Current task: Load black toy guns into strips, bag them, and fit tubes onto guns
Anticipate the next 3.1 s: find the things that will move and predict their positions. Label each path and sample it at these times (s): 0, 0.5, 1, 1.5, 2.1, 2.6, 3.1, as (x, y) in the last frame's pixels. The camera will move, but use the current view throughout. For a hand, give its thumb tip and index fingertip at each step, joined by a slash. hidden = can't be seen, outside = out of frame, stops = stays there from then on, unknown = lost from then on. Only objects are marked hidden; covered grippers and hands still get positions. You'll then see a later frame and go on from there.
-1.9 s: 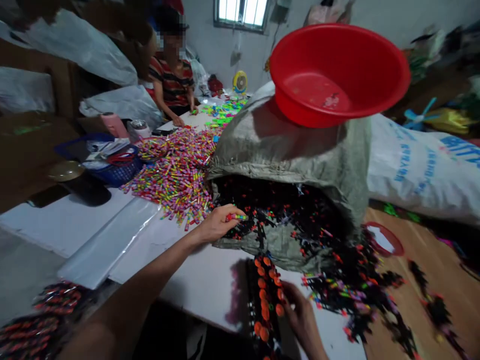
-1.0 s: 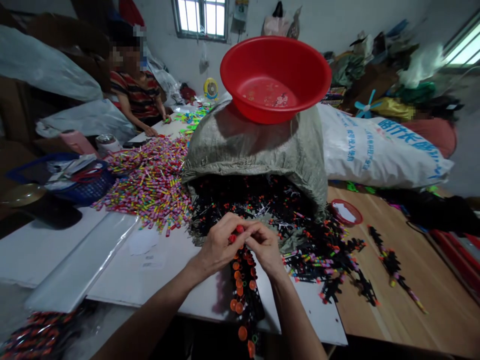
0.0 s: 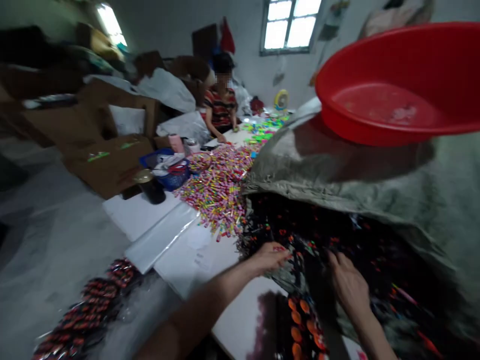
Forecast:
handful of colorful tubes: (275, 247) (292, 249) (296, 280) (306, 307) (283, 258) hidden hidden
black toy gun: (324, 254) (323, 272) (373, 335) (391, 359) (407, 344) (383, 346) (365, 346)
right hand: (331, 263)/(318, 254) (311, 266)/(312, 274) (324, 304)/(323, 296) (336, 320)/(332, 314) (357, 315)/(344, 313) unknown

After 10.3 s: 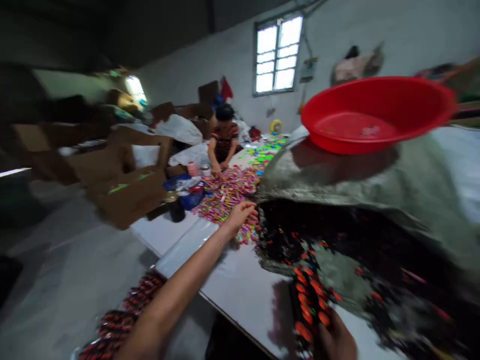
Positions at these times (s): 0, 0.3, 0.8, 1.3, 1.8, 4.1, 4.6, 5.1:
black lattice strip with orange discs: hidden (305, 325) (290, 321) (293, 314) (296, 322) (293, 314) (289, 322) (289, 322)
left hand: (255, 203)/(260, 204) (346, 283)/(327, 277) (319, 274)/(305, 273) (321, 276)/(306, 273) (320, 275)/(307, 273) (332, 294)/(315, 283) (305, 236)/(306, 234) (295, 262)/(301, 258)

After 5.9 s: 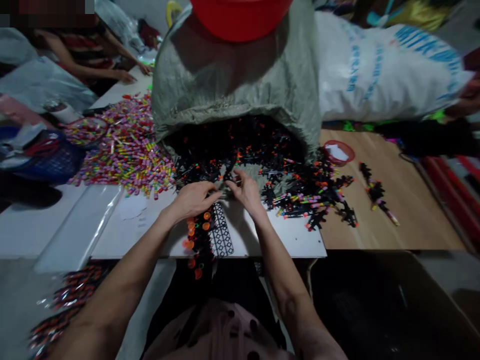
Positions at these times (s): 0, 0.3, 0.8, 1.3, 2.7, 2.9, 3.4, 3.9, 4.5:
black lattice strip with orange discs: (207, 235) (210, 233) (218, 230) (217, 231) (215, 233) (216, 230) (212, 234) (217, 230) (216, 230)
black toy gun: (232, 180) (274, 198) hidden hidden hidden hidden hidden hidden hidden
black toy gun: hidden hidden hidden hidden (257, 213) (265, 204) (234, 230) hidden hidden
black toy gun: hidden hidden hidden hidden hidden hidden hidden (291, 204) (253, 210)
left hand: (222, 190)/(218, 191) (220, 200)/(213, 189) (225, 195)/(222, 188) (225, 194)/(222, 188) (224, 194)/(221, 188) (227, 203)/(226, 190) (231, 209)/(232, 206) (225, 202)/(227, 202) (222, 200)/(227, 203)
right hand: (231, 186)/(233, 178) (273, 199)/(274, 194) (277, 198)/(273, 196) (272, 206)/(268, 207) (261, 227)/(265, 212) (252, 224)/(253, 216) (224, 226)/(221, 222) (300, 199)/(292, 198) (253, 229)/(255, 214)

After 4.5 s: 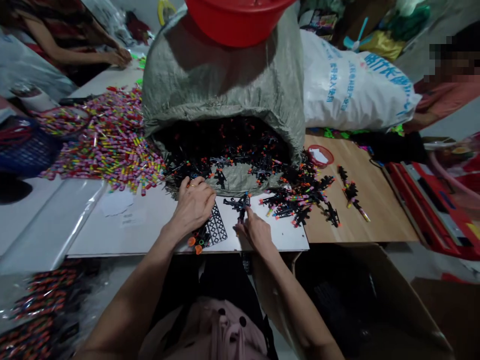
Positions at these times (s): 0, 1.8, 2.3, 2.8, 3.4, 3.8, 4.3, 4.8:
black toy gun: hidden hidden hidden (234, 201) (231, 222) (214, 229) hidden hidden
left hand: (214, 194)/(218, 199) (226, 203)/(222, 195) (226, 212)/(222, 214) (221, 205)/(221, 211) (226, 210)/(221, 210) (224, 209)/(220, 208) (224, 209)/(221, 207) (220, 207)/(221, 205)

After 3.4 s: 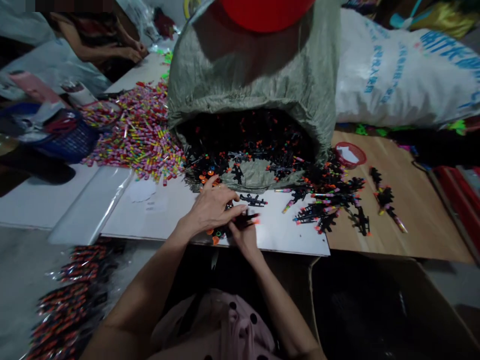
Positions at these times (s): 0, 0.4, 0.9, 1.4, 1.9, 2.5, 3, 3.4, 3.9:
black toy gun: (253, 201) (253, 201) (253, 201) (253, 201) (253, 201) (253, 201) (253, 201) (253, 201) (247, 215)
black toy gun: (245, 220) (228, 225) hidden hidden hidden hidden hidden hidden hidden
black toy gun: hidden hidden (278, 211) (281, 204) (238, 233) hidden hidden hidden hidden
black toy gun: hidden hidden hidden hidden (235, 185) (243, 185) (256, 235) (223, 228) hidden
left hand: (243, 207)/(237, 207) (240, 206)/(236, 205) (240, 206)/(237, 204) (236, 204)/(237, 202) (233, 202)/(238, 204) (232, 202)/(235, 203) (232, 201)/(236, 203) (231, 201)/(235, 200) (231, 173)/(224, 181)
right hand: (229, 224)/(228, 220) (234, 226)/(229, 223) (278, 228)/(280, 222) (249, 211)/(253, 217) (226, 228)/(225, 230) (253, 184)/(249, 183) (226, 234)/(228, 235) (222, 235)/(223, 232) (244, 213)/(243, 211)

